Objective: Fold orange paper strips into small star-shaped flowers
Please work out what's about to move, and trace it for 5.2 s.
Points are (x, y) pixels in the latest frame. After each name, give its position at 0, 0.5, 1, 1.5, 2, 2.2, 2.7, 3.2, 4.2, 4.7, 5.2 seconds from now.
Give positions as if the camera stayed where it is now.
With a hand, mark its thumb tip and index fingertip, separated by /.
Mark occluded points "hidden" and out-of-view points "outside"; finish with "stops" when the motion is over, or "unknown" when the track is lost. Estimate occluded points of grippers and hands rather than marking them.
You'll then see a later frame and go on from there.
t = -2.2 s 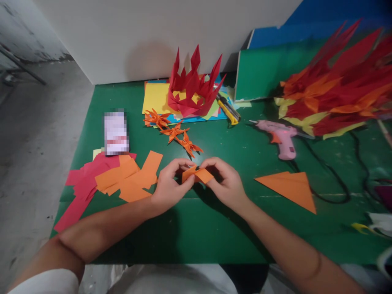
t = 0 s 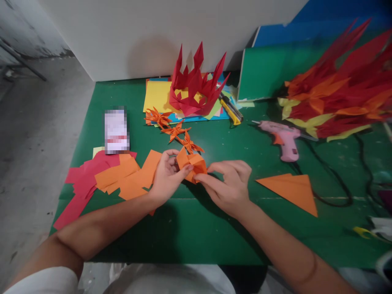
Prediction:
orange origami paper piece: (192, 166) (192, 165) (195, 169) (197, 172) (198, 168) (198, 168) (197, 168) (197, 169) (196, 171) stops
left hand: (194, 164)/(177, 154) (194, 165)/(178, 155) (197, 168)/(180, 157) (194, 163)/(182, 157) (197, 168)/(183, 159) (196, 168)/(182, 159) (196, 168)/(180, 159) (197, 168)/(181, 157) (197, 170)/(181, 161) (195, 166)/(177, 159) (201, 176)/(187, 160)

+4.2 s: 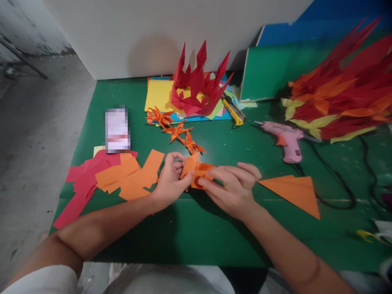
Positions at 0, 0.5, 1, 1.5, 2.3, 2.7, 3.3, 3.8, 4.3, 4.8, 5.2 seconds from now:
orange origami paper piece: (197, 171) (197, 172) (198, 173) (199, 177) (196, 179) (189, 177) stops
left hand: (199, 171)/(182, 161) (196, 167)/(178, 159) (203, 177)/(188, 160) (200, 170)/(190, 171) (178, 178)/(189, 179) (176, 186)/(181, 184) (171, 188)/(183, 186) (171, 183)/(183, 186) (171, 182)/(181, 185) (171, 185)/(179, 184) (178, 188)/(182, 186)
right hand: (202, 178)/(199, 183) (204, 180)/(198, 172) (198, 178)/(202, 182) (206, 171)/(209, 175) (204, 177)/(194, 177) (200, 184)/(188, 181) (215, 177)/(205, 183) (193, 190)/(183, 174) (202, 183)/(196, 178) (197, 186)/(193, 184) (197, 186)/(195, 185)

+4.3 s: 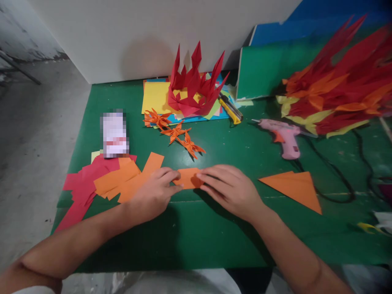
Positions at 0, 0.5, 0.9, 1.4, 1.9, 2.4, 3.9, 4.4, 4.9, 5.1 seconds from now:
left hand: (172, 185)/(182, 187) (172, 188)/(181, 187) (180, 190)/(183, 189) (184, 184)/(181, 188) (180, 178)/(178, 184) (180, 177)/(177, 182) (181, 176)/(177, 177) (181, 176)/(181, 178) (181, 178)/(188, 178) (182, 178)/(190, 177)
right hand: (204, 184)/(197, 179) (198, 188)/(195, 186) (199, 188)/(197, 187) (197, 180)/(197, 186) (196, 179)/(196, 183) (197, 177)/(197, 182) (198, 177)/(194, 182) (202, 176)/(191, 171) (197, 177)/(189, 169) (195, 176)/(189, 172)

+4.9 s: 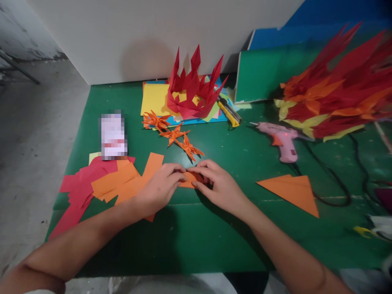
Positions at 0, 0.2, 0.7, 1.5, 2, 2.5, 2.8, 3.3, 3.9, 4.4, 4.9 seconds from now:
left hand: (180, 180)/(186, 181) (180, 180)/(188, 179) (181, 180)/(186, 179) (178, 181)/(178, 182) (181, 183)/(183, 183) (180, 186)/(184, 182) (179, 185)/(180, 186) (179, 186)/(181, 187) (183, 189)/(183, 188) (184, 187)/(187, 185) (186, 190)/(190, 185)
right hand: (196, 180)/(187, 172) (194, 179)/(188, 174) (193, 177)/(189, 178) (192, 185)/(189, 182) (193, 184)/(190, 183) (192, 185)/(190, 187) (195, 187)/(190, 185) (195, 187)/(190, 184) (207, 184)/(200, 184) (199, 183)/(195, 181) (199, 187)/(196, 186)

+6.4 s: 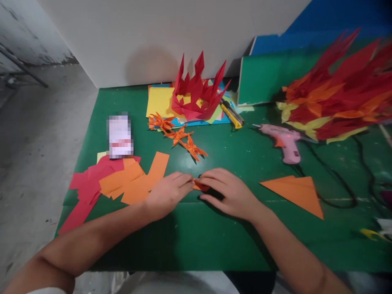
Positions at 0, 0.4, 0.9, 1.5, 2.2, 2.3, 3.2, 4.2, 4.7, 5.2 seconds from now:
orange origami paper piece: (198, 185) (194, 180) (198, 170) (198, 173) (195, 174) (195, 174) (193, 171) (189, 172) stops
left hand: (192, 189)/(193, 185) (191, 180)/(192, 182) (197, 170)/(191, 174) (194, 170)/(189, 178) (192, 172)/(187, 179) (192, 172)/(187, 180) (190, 168)/(186, 175) (191, 168)/(186, 173) (197, 173)/(195, 169) (193, 173)/(195, 167)
right hand: (205, 189)/(198, 183) (199, 179)/(194, 181) (199, 172)/(194, 158) (200, 174)/(194, 160) (196, 175)/(194, 172) (195, 175)/(193, 172) (196, 175)/(203, 168) (198, 177)/(196, 181) (198, 178)/(195, 183) (193, 181)/(198, 173)

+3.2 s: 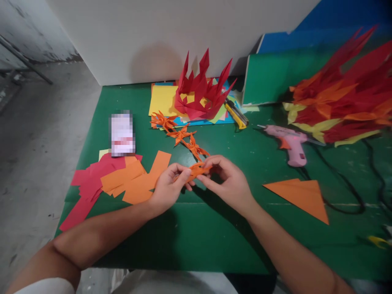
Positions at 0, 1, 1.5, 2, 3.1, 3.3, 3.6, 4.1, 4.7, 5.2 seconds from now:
orange origami paper piece: (195, 171) (191, 172) (190, 173) (191, 173) (190, 175) (189, 176) (187, 175) (191, 177) (187, 179) (187, 179)
left hand: (193, 168)/(188, 175) (193, 168)/(188, 173) (199, 173)/(197, 169) (195, 173)/(197, 167) (195, 172)/(195, 168) (195, 173)/(196, 171) (195, 174)/(197, 169) (194, 170)/(196, 170) (194, 178)/(194, 174) (192, 180)/(192, 170)
right hand: (198, 175)/(206, 168) (200, 177)/(197, 181) (200, 179)/(197, 183) (195, 181)/(200, 173) (199, 179)/(195, 173) (198, 182)/(195, 177) (198, 180)/(195, 179) (200, 180)/(195, 176) (196, 179)/(195, 179) (195, 180)/(192, 181)

